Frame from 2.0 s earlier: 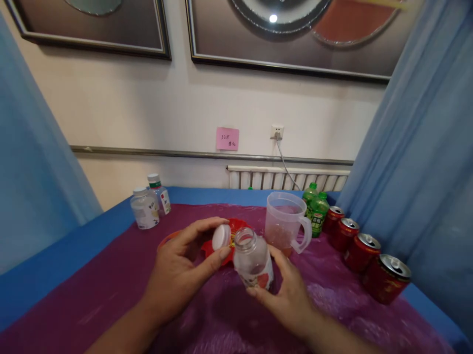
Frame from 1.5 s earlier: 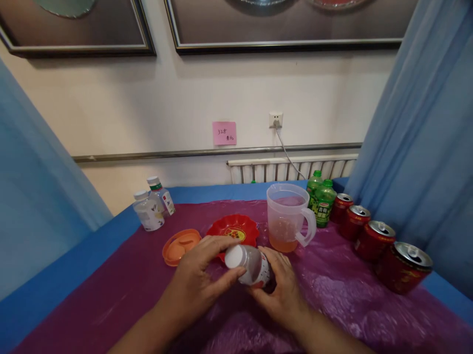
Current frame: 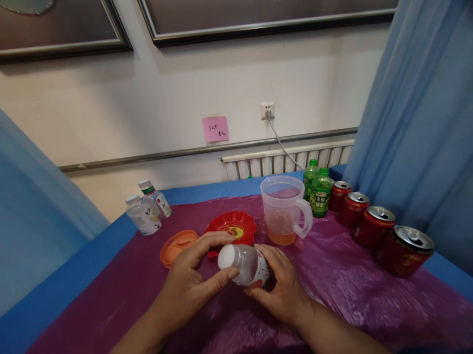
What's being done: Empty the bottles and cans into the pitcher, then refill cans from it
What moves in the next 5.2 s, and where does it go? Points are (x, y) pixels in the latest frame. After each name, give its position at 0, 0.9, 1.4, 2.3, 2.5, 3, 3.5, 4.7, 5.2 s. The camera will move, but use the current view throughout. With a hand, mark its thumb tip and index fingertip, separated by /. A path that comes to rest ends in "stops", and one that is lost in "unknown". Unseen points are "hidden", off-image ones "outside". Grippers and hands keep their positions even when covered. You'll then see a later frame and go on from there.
clear bottle with red fruit label: (249, 266) (243, 281) (245, 272) (245, 275) (247, 279) (248, 277) (250, 270) (248, 288) (247, 282)
white bottle cap: (228, 258) (231, 244) (218, 259) (219, 262) (223, 268) (225, 263) (225, 254) (226, 277) (238, 255)
left hand: (234, 267)/(234, 242) (241, 283)/(237, 245) (229, 263)/(221, 248) (229, 273)/(229, 249) (226, 281)/(235, 250) (229, 276)/(232, 246) (236, 256)/(226, 248) (243, 295)/(252, 245) (223, 254)/(225, 225)
right hand: (249, 287)/(254, 249) (245, 305)/(242, 259) (247, 295)/(249, 256) (245, 300)/(249, 258) (244, 306)/(247, 261) (244, 305)/(249, 260) (249, 292)/(253, 254) (242, 324)/(244, 272) (247, 308)/(249, 260)

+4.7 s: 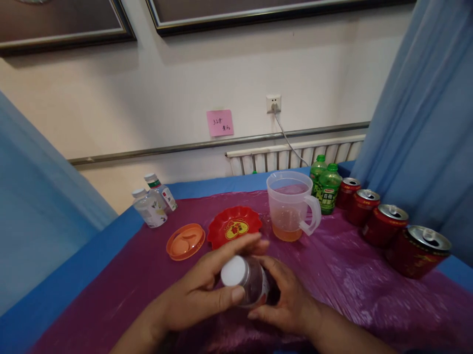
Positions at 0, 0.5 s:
white bottle cap: (234, 271) (243, 250)
left hand: (251, 290)/(259, 240) (230, 248)/(231, 219)
right hand: (248, 317)/(250, 266) (253, 302)/(254, 255)

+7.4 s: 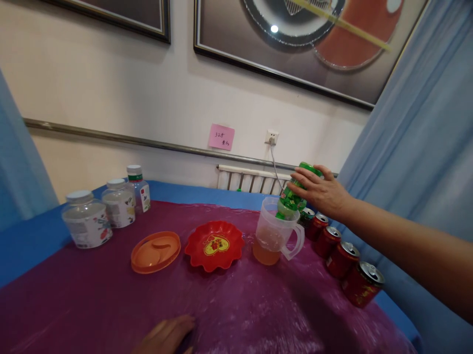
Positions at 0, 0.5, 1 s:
green plastic tea bottle: (297, 191) (304, 194) (315, 196)
right hand: (302, 191)/(289, 188) (314, 191)/(298, 185) (307, 218)/(311, 200)

